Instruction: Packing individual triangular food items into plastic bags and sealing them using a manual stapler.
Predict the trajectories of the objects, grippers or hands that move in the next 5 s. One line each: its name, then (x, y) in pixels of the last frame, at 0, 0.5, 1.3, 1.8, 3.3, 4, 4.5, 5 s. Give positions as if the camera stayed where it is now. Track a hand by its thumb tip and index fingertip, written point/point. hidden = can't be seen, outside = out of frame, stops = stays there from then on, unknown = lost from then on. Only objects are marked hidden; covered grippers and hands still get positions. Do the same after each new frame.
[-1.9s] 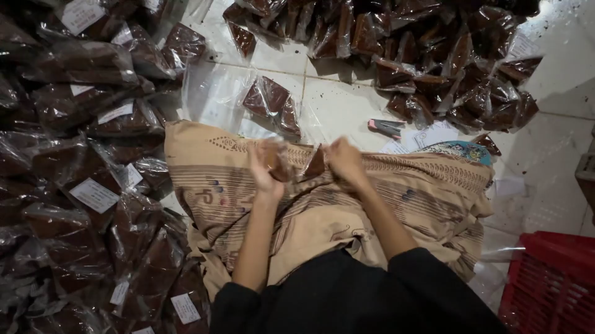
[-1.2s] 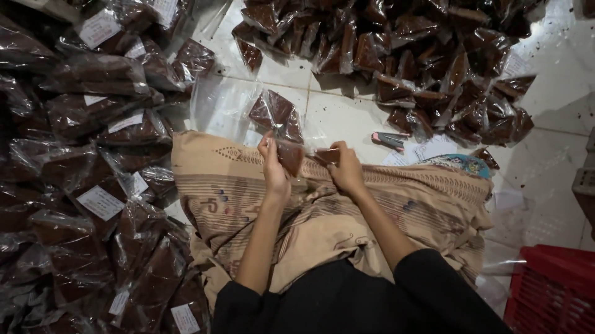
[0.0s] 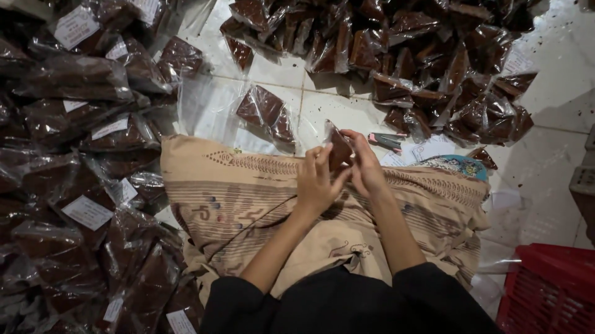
clear plastic bag: (268, 116) (268, 116) (271, 115) (270, 113) (276, 100) (275, 112) (275, 112) (275, 106)
white paper label: hidden hidden hidden hidden hidden (388, 150) (390, 140) (401, 134)
wrapped brown triangular snack: (333, 160) (327, 150) (307, 164) hidden hidden hidden hidden hidden
wrapped brown triangular snack: (341, 146) (363, 138) (310, 168) (331, 156) hidden hidden hidden hidden
left hand: (351, 171)/(331, 141) (310, 149)/(316, 150) (300, 140)/(293, 119) (308, 145)/(296, 121) (296, 148)/(300, 144) (343, 169)/(336, 148) (352, 166)/(348, 155) (309, 154)/(304, 142)
right hand: (358, 135)/(343, 130) (379, 131)/(364, 126) (317, 169)/(301, 150) (339, 170)/(333, 150) (401, 152)/(407, 147) (382, 147)/(397, 133) (400, 135)/(405, 130) (412, 129)/(416, 123)

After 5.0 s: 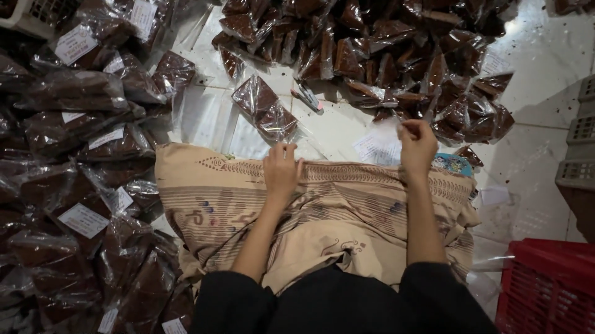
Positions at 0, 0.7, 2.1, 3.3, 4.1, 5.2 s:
clear plastic bag: (266, 111) (280, 118) (265, 107) (265, 107) (264, 116) (265, 107)
white paper label: (388, 135) (309, 138) (275, 115) (275, 115) (274, 121) (273, 116)
wrapped brown triangular snack: hidden hidden (326, 43) (307, 141) (310, 162) hidden
wrapped brown triangular snack: hidden hidden (356, 105) (316, 139) (317, 160) (324, 152)
left hand: (301, 158)/(295, 146) (306, 151)/(304, 151) (332, 51)/(318, 32) (302, 123)/(308, 120) (300, 154)/(300, 153) (293, 155)/(291, 148)
right hand: (398, 130)/(401, 124) (321, 148)/(327, 146) (346, 115)/(359, 98) (323, 142)/(312, 125) (317, 174)/(307, 161) (325, 165)/(324, 148)

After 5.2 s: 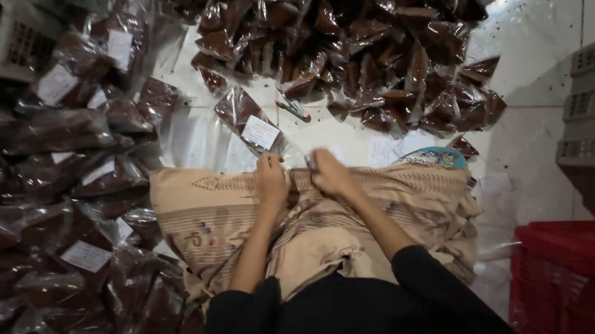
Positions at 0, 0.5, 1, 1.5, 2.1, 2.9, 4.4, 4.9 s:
clear plastic bag: (252, 124) (254, 125) (265, 132) (266, 130) (304, 153) (349, 186) (317, 194) (313, 188)
white paper label: (260, 133) (263, 134) (273, 139) (273, 133) (303, 151) hidden hidden hidden
wrapped brown triangular snack: (314, 163) (334, 156) (296, 171) hidden hidden hidden hidden hidden
left hand: (283, 170)/(281, 163) (286, 170)/(279, 163) (290, 169)/(288, 167) (303, 164)/(302, 162) (327, 184)/(325, 149) (336, 193)/(333, 180) (315, 180)/(307, 186) (310, 176)/(306, 174)
right hand: (317, 176)/(314, 159) (335, 169)/(338, 145) (289, 178)/(284, 167) (305, 162)/(306, 154) (343, 154)/(324, 150) (380, 182)/(372, 168) (318, 188)/(322, 191) (301, 116)/(309, 108)

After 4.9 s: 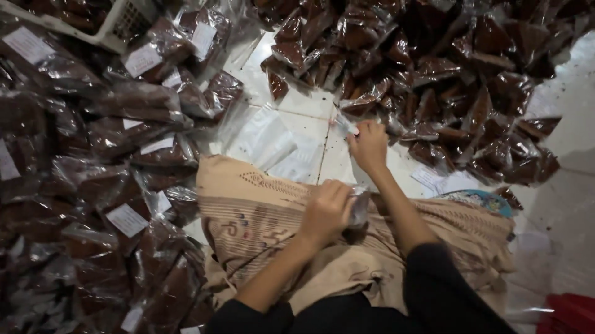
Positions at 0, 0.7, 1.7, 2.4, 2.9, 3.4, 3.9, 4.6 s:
small pink and black stapler: (346, 125) (388, 185) (391, 162) (395, 174) stops
clear plastic bag: hidden hidden hidden (272, 147) (284, 152) (290, 165) (296, 161) (298, 169)
wrapped brown triangular snack: hidden hidden hidden hidden (343, 147) (343, 147) (336, 133) (356, 162)
right hand: (348, 134)/(357, 128) (373, 175)/(372, 178) (381, 163)/(388, 166) (366, 3)/outside (371, 168)/(373, 153) (359, 148)/(359, 139) (332, 134)/(343, 126) (349, 169)/(353, 149)

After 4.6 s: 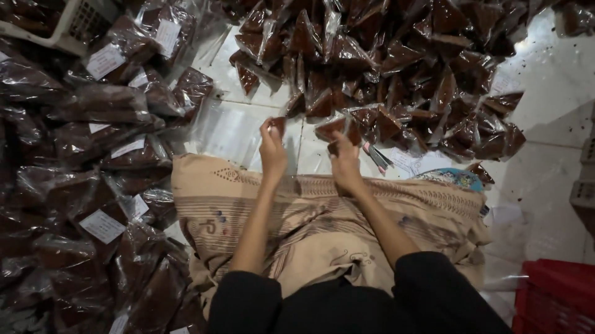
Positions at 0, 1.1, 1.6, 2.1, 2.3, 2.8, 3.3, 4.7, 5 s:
clear plastic bag: (277, 156) (284, 150) (296, 150) (308, 160) (308, 160) (308, 160) (295, 149) (302, 154) (292, 149)
wrapped brown triangular snack: (276, 126) (307, 179) (299, 161) hidden hidden hidden hidden hidden hidden
wrapped brown triangular snack: (335, 147) (313, 179) (310, 170) hidden hidden hidden hidden hidden hidden
wrapped brown triangular snack: (329, 130) (329, 130) (329, 130) (332, 131) (325, 134) (323, 152) (295, 152) hidden hidden
wrapped brown triangular snack: (352, 132) (352, 132) (352, 132) (347, 142) (342, 150) (328, 169) (328, 167) (319, 164) (310, 162)
left hand: (280, 126)/(274, 119) (296, 168)/(297, 164) (315, 173)/(309, 172) (325, 139)/(331, 131) (327, 140)/(326, 132) (317, 164)/(314, 161) (313, 159)/(306, 141) (320, 181)/(315, 148) (299, 162)/(302, 147)
right hand: (328, 154)/(331, 133) (314, 184)/(308, 165) (320, 160)/(323, 160) (344, 153)/(352, 136) (340, 159)/(351, 149) (330, 145)/(328, 146) (320, 176)/(323, 161) (322, 179)/(318, 147) (316, 165)/(308, 150)

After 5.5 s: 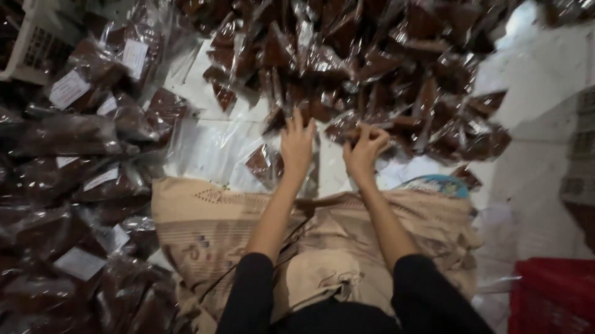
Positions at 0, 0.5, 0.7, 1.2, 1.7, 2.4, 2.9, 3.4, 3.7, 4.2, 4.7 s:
clear plastic bag: (268, 165) (268, 169) (265, 172) (276, 164) (269, 163) (257, 160) (258, 155) (262, 153) (267, 145) (271, 158) (266, 160)
wrapped brown triangular snack: (299, 113) (285, 172) hidden hidden hidden hidden hidden hidden hidden hidden hidden
wrapped brown triangular snack: (351, 135) (316, 158) (320, 164) (308, 178) hidden hidden hidden hidden hidden hidden hidden
wrapped brown triangular snack: (274, 121) (274, 121) (274, 121) (274, 121) (274, 121) (287, 150) (303, 188) hidden hidden hidden hidden
wrapped brown triangular snack: hidden (335, 135) (335, 135) (335, 135) (335, 135) (308, 144) (317, 178) hidden hidden hidden hidden
left hand: (306, 136)/(311, 122) (311, 181)/(298, 152) (289, 192)/(286, 164) (298, 190)/(295, 189) (303, 185)/(297, 180) (284, 141)/(288, 144) (294, 179)/(286, 154) (284, 178)/(285, 170) (284, 178)/(285, 180) (296, 188)/(308, 168) (304, 182)/(304, 163)
right hand: (349, 140)/(361, 126) (310, 164)/(322, 144) (313, 178)/(324, 148) (305, 185)/(303, 170) (323, 170)/(317, 158) (308, 151)/(315, 133) (312, 188)/(312, 171) (303, 180)/(299, 172) (390, 177)/(392, 169) (422, 165)/(432, 160) (429, 157)/(431, 155)

